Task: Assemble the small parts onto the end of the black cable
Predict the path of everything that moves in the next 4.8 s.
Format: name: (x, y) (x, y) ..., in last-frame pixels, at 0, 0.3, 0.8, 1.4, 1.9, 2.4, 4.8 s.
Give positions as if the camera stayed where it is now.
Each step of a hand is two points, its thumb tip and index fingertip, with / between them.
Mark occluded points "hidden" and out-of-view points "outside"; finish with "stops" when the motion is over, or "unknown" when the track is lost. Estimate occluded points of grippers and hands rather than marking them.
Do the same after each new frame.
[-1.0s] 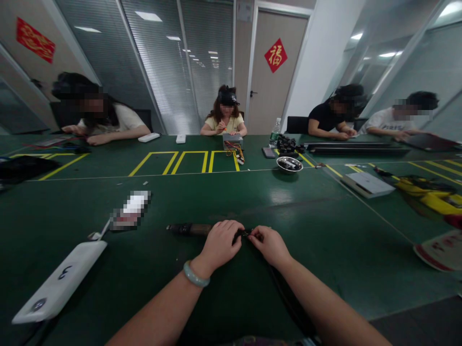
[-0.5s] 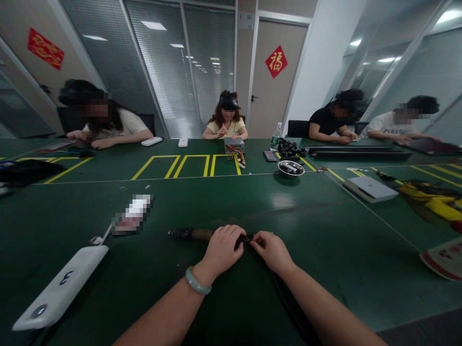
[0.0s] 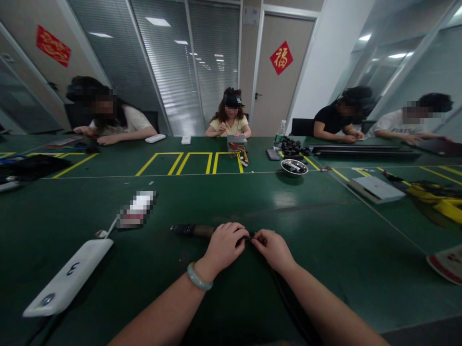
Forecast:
left hand: (208, 240)/(213, 237) (208, 241)/(213, 238) (208, 241)/(213, 236) (207, 241)/(214, 236) (207, 242)/(214, 237) (205, 242)/(211, 239) (211, 257)/(214, 234)

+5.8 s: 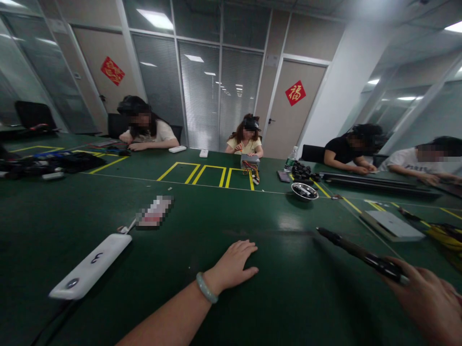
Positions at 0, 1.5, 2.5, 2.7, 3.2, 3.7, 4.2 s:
black and brown electric screwdriver with black cable: (359, 253) (232, 239) (228, 238) (221, 241) stops
right hand: (349, 276)/(348, 255) (253, 276)/(249, 254) (238, 245)/(237, 247) (236, 246)/(235, 247) (232, 255)/(231, 253) stops

